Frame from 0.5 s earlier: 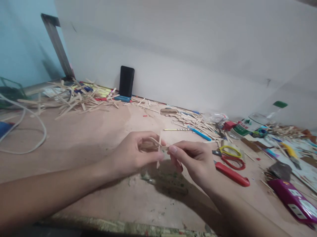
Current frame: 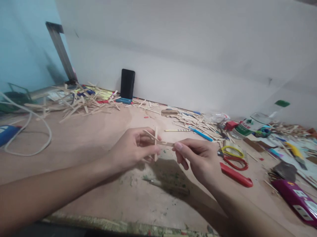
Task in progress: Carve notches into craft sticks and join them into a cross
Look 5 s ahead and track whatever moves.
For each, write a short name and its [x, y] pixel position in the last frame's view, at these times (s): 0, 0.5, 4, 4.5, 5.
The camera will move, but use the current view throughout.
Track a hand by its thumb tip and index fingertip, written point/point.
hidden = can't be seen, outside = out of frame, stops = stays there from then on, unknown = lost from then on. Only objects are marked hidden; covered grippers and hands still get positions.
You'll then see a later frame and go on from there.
wooden craft stick cross: [156, 140] [137, 132] [137, 146] stops
single wooden craft stick: [169, 144] [152, 163] hidden [159, 196] [156, 195]
left hand: [168, 146]/[160, 145] [146, 134]/[140, 132] [147, 236]/[150, 233] [153, 222]/[156, 221] [141, 233]/[150, 230]
right hand: [170, 143]/[172, 153] [158, 154]/[163, 158] unknown

